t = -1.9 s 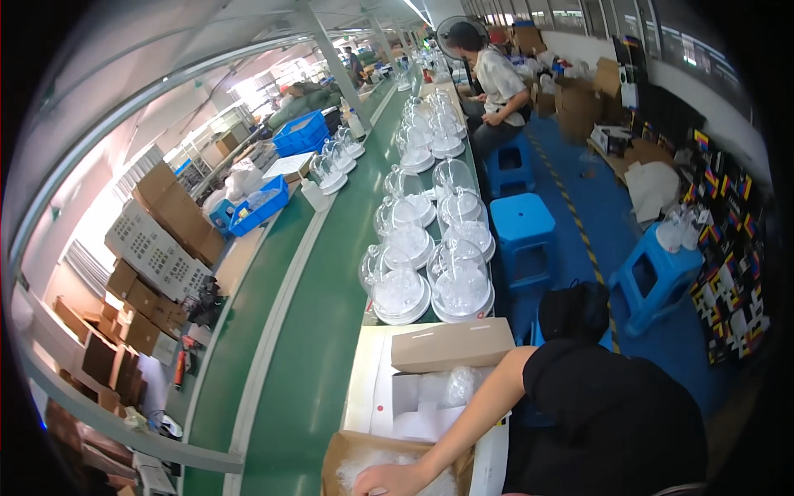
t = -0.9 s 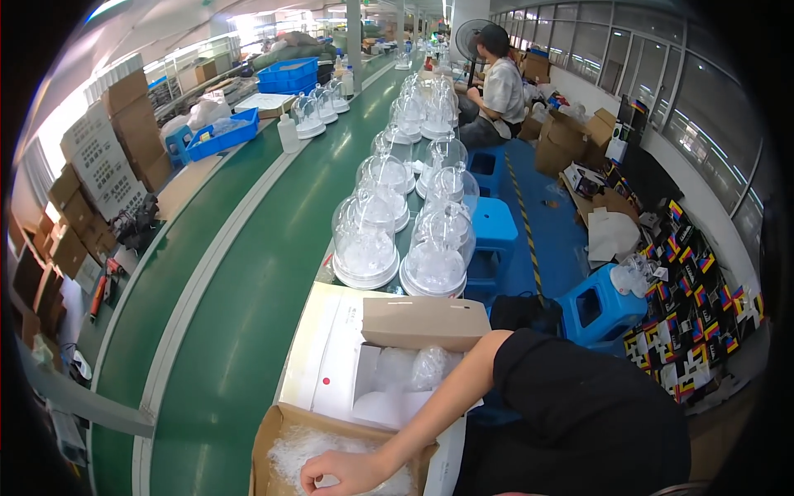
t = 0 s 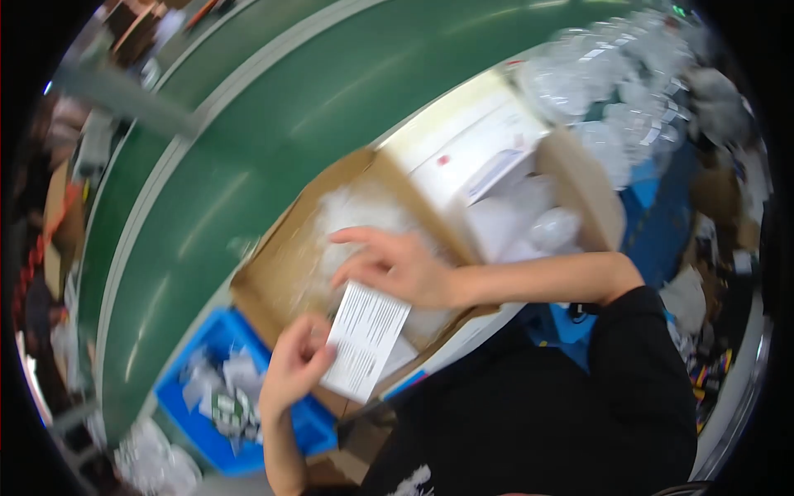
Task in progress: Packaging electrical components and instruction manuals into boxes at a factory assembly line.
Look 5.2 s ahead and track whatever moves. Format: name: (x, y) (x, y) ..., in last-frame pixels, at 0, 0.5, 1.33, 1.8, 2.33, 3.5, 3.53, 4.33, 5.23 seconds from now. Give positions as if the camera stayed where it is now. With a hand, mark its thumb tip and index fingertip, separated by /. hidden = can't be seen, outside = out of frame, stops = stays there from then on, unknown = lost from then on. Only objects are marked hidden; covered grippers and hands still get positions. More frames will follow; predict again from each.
green and white folded paper tag: (366, 339) (345, 335) (351, 317) (367, 304) (353, 323) (339, 334) (340, 334) hidden hidden
left hand: (335, 348)/(329, 333) (327, 328)/(319, 303) (331, 315)/(331, 301) (346, 317)/(344, 301) (337, 309)/(342, 298) (330, 326)/(321, 325) (330, 326)/(322, 325) (323, 328)/(315, 329) (347, 337)/(340, 306)
right hand: (353, 271)/(335, 256) (369, 320)/(364, 315) (386, 312)/(384, 308) (384, 256)/(381, 260) (385, 321)/(374, 318) (362, 306)/(356, 300) (363, 306)/(357, 300) (347, 315)/(354, 311) (353, 314)/(359, 310)

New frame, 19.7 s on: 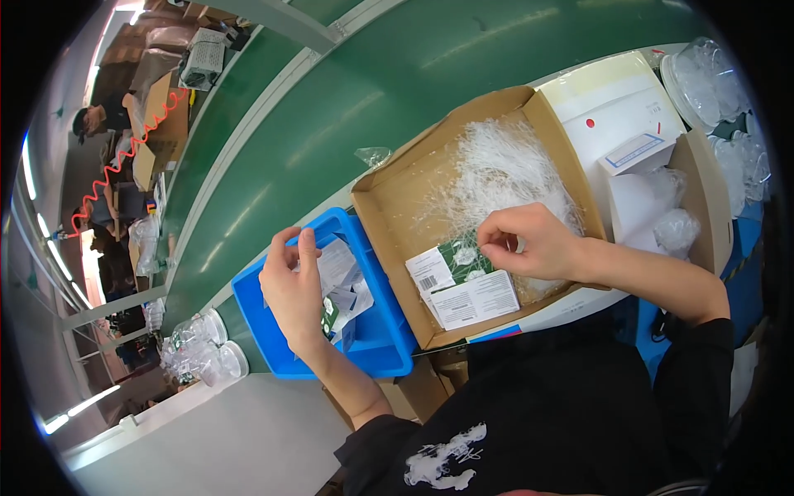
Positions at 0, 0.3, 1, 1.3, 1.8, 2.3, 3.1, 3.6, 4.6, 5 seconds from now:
green and white folded paper tag: (474, 300) (474, 300) (474, 300) (474, 300) (457, 292) (481, 281) (486, 286) (471, 295) (466, 270) (455, 266)
left hand: (311, 230)/(305, 233) (314, 224)/(305, 219) (473, 301)/(462, 283) (470, 302)/(465, 282) (441, 298)/(435, 285) (455, 293)/(448, 279) (467, 286)/(474, 262) (452, 298)/(465, 279) (425, 264)/(446, 251) (414, 262)/(444, 239)
right hand: (489, 251)/(487, 247) (489, 250)/(488, 246) (489, 242)/(482, 231) (487, 234)/(484, 226) (494, 225)/(485, 223) (498, 227)/(485, 225) (495, 232)/(487, 232) (493, 234)/(485, 234) (494, 234)/(487, 231) (484, 256)/(479, 249)

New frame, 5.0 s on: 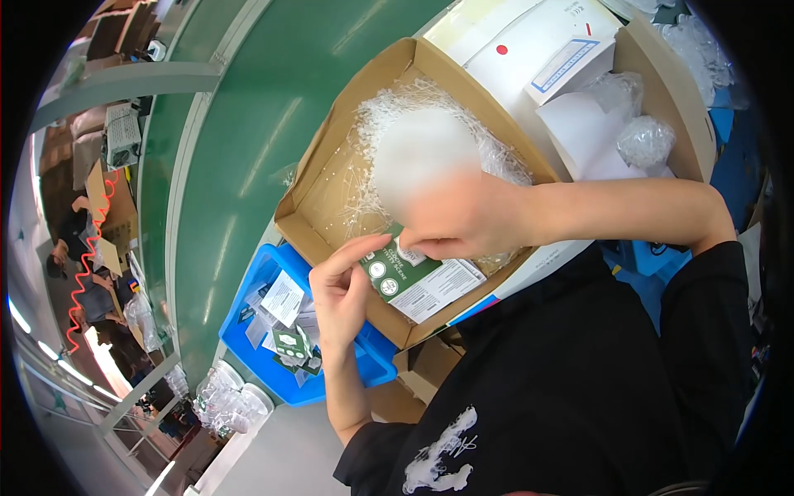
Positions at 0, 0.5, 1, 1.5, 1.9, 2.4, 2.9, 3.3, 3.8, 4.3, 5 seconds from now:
green and white folded paper tag: (397, 264) (390, 252) (399, 248) (400, 243) (393, 239) (401, 255) (421, 269) (418, 289) (422, 286) (404, 261) (397, 248)
left hand: (359, 269)/(379, 238) (370, 247)/(362, 231) (378, 256)/(370, 237) (395, 263)/(392, 242) (401, 268)/(399, 246) (413, 279)/(400, 255) (409, 268)/(397, 257) (389, 266)/(390, 259) (381, 266)/(380, 270) (370, 260)/(370, 261) (348, 251)/(352, 264)
right hand: (421, 244)/(412, 241) (420, 231)/(413, 224) (419, 224)/(422, 216) (422, 226)/(431, 220) (419, 227)/(424, 221) (413, 239)/(414, 229) (426, 268)/(428, 256) (419, 275)/(423, 259) (409, 265)/(415, 259) (404, 258)/(400, 254) (392, 233)/(394, 233)

